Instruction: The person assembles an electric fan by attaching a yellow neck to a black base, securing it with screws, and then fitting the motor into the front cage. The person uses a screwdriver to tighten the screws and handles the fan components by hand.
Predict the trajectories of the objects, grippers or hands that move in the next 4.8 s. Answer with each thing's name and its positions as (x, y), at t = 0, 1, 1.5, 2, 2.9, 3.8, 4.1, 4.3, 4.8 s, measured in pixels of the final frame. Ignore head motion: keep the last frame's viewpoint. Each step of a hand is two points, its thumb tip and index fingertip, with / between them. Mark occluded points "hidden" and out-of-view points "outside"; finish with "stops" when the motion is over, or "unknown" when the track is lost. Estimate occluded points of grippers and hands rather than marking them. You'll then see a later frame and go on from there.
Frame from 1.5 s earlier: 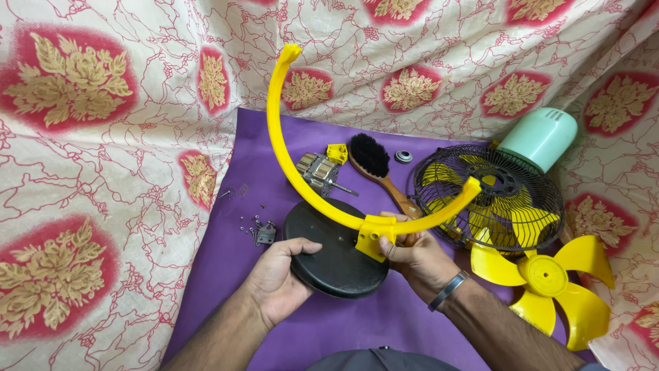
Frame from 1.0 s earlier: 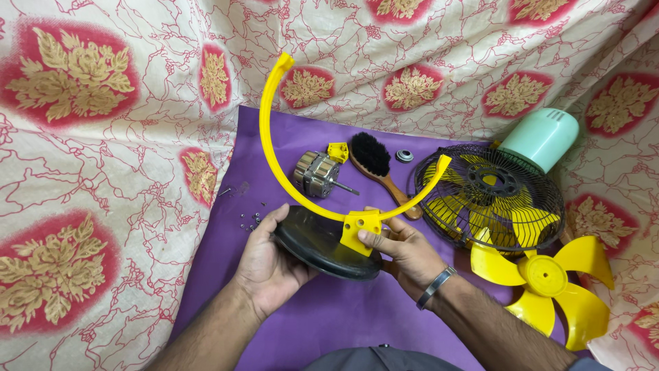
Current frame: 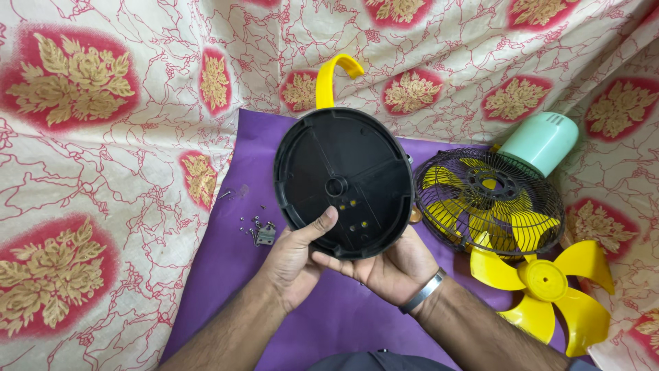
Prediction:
round black fan base: (343, 183) (231, 171) (204, 178) (194, 181) (253, 189) (314, 172) (312, 185) (312, 182) (317, 186)
curved yellow fan neck: (327, 82) (209, 69) (194, 78) (180, 80) (237, 97) (265, 108) (325, 260) (323, 255) (332, 271)
red and black screwdriver: hidden (382, 239) (397, 247) (397, 247) (397, 247) hidden hidden hidden hidden
left hand: (330, 208)/(343, 204) (214, 199)/(214, 169) (188, 200)/(190, 173) (176, 202)/(179, 179) (234, 204)/(228, 177) (295, 193)/(294, 176) (295, 218)/(302, 204) (288, 212)/(298, 208) (307, 215)/(327, 215)
right hand: (377, 201)/(337, 200) (370, 251)/(370, 252) (319, 260)/(313, 253) (291, 239)/(268, 221) (270, 211)/(259, 206) (388, 177)/(383, 168) (391, 174)/(388, 163) (393, 171)/(393, 161) (388, 168)/(396, 159)

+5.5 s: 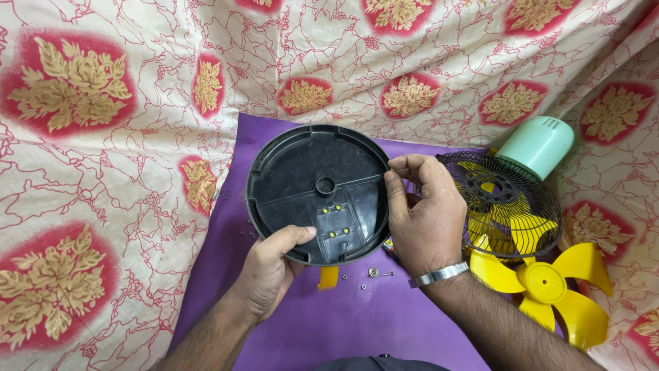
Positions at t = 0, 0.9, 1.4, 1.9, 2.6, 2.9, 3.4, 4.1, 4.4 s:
round black fan base: (320, 195) (318, 195) (322, 197) (322, 194) (321, 195) (323, 197) (352, 205) (383, 232) (386, 226)
curved yellow fan neck: (328, 277) (331, 277) (330, 277) (325, 276) (319, 276) (313, 277) (328, 135) (357, 210) (356, 208)
left hand: (307, 230)/(326, 222) (301, 230)/(320, 226) (302, 229)/(323, 226) (305, 232)/(325, 223) (308, 234)/(320, 242) (311, 235)/(323, 243) (343, 241)/(346, 218) (352, 269)/(347, 238) (356, 265)/(350, 235)
right hand: (389, 175)/(399, 167) (387, 177)/(397, 170) (351, 205)/(367, 179) (346, 206)/(360, 187) (345, 214)/(359, 178) (345, 215)/(351, 182) (355, 231)/(370, 206) (363, 231)/(356, 228) (363, 236)/(364, 224)

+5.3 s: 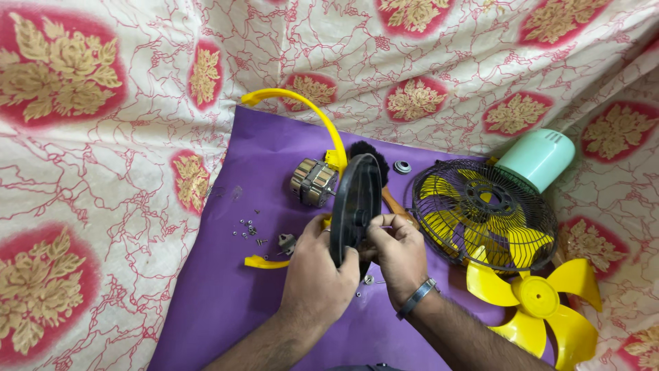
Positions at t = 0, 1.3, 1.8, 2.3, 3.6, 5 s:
round black fan base: (356, 209) (157, 110) (233, 133) (293, 177) (346, 186) (343, 183)
curved yellow fan neck: (337, 149) (210, 231) (253, 245) (277, 263) (335, 273) (333, 271)
small metal screw: hidden (268, 219) (310, 209) (372, 194) (366, 215) (361, 233)
left hand: (350, 245)/(348, 235) (97, 155)/(168, 130) (186, 175)/(215, 146) (265, 206)/(278, 206) (323, 221)/(342, 212) (322, 218)/(341, 223)
right hand: (374, 225)/(372, 227) (283, 232)/(274, 223) (324, 203)/(314, 206) (392, 204)/(378, 195) (374, 222)/(391, 191) (370, 237)/(392, 214)

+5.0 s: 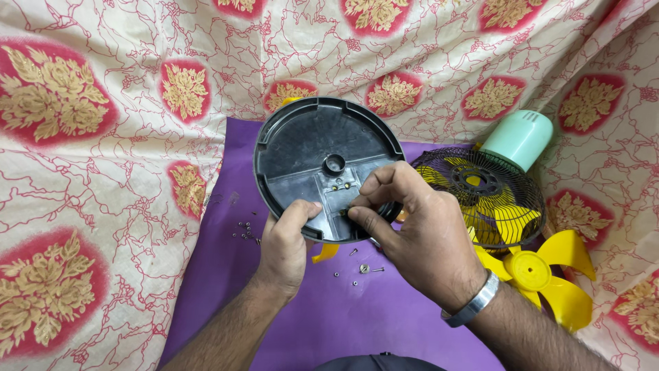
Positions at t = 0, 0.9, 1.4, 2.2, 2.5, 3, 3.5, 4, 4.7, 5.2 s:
round black fan base: (328, 170) (318, 174) (305, 176) (303, 180) (303, 182) (306, 185) (305, 189) (315, 190) (308, 188) (307, 189)
curved yellow fan neck: (326, 253) (327, 254) (309, 254) (307, 254) (306, 256) (306, 256) (307, 261) stops
red and black screwdriver: (392, 253) (392, 253) (411, 224) (426, 162) (408, 167) (381, 153) (363, 151) (370, 150) (358, 150) (354, 148)
small metal screw: (347, 210) (333, 210) (319, 211) (321, 212) (320, 213) (323, 215) (322, 219) (332, 220) (322, 218) (322, 219)
left hand: (312, 203)/(330, 208) (304, 205)/(312, 196) (293, 204)/(300, 205) (294, 206)/(305, 209) (294, 210)/(305, 207) (297, 210)/(311, 207) (296, 214)/(311, 206) (305, 215)/(320, 215) (299, 215)/(313, 207) (298, 214)/(313, 208)
right hand: (356, 214)/(373, 190) (404, 247)/(416, 228) (411, 235)/(424, 219) (465, 141)/(462, 144) (435, 150)/(438, 151) (385, 147)/(418, 97) (367, 146)/(392, 78) (364, 160)/(412, 82) (352, 155)/(396, 93) (353, 156)/(398, 104)

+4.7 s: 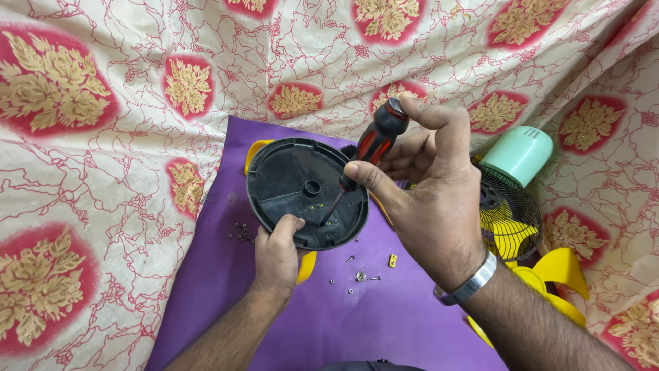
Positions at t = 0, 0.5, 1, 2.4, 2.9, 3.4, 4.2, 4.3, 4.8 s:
round black fan base: (308, 194) (307, 195) (306, 195) (292, 195) (290, 197) (295, 197) (290, 196) stops
red and black screwdriver: (364, 162) (359, 160) (370, 163) (409, 231) (385, 234) (401, 235) (401, 235) hidden hidden
small metal screw: (321, 225) (321, 225) (321, 224) (303, 228) stops
small metal screw: (365, 233) (365, 233) (365, 233) (365, 233) (365, 233) (364, 220) (362, 200) (354, 193) (319, 216)
left hand: (298, 220)/(312, 212) (298, 220)/(312, 213) (297, 222)/(309, 213) (276, 221)/(284, 208) (274, 224)/(282, 213) (278, 223)/(287, 214) (275, 224)/(285, 214) (273, 225)/(282, 215) (278, 227)/(288, 214)
right hand: (355, 165)/(403, 106) (357, 166)/(405, 117) (357, 161)/(412, 117) (430, 238)/(430, 242) (386, 252)/(389, 245) (365, 245)/(361, 243) (366, 210)/(368, 208) (355, 204)/(359, 194) (323, 225)/(326, 214)

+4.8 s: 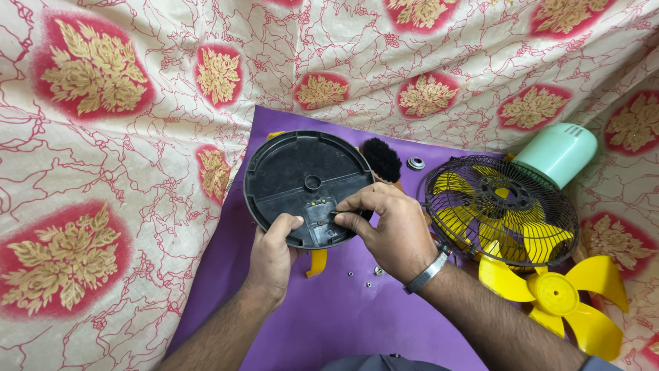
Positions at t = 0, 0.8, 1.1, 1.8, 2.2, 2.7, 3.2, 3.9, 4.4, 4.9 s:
red and black screwdriver: hidden hidden hidden hidden hidden (414, 230) (416, 223) (414, 196) (459, 102) (401, 136)
small metal screw: (317, 224) hidden hidden hidden hidden (327, 221) stops
small metal screw: (335, 212) (326, 196) (322, 201) (327, 198) (329, 199) (331, 199) stops
left hand: (295, 217)/(306, 205) (302, 220)/(314, 217) (304, 219)/(313, 216) (305, 218)/(310, 221) (302, 219)/(310, 218) (305, 217)/(314, 213) stops
right hand: (340, 218)/(343, 208) (331, 202)/(335, 196) (326, 205)/(331, 199) (329, 205)/(335, 195) (337, 196)/(348, 186) (423, 254)/(426, 231) (411, 235)/(426, 221) (406, 203)/(429, 164) (449, 104)/(531, 47) (389, 138)/(455, 77)

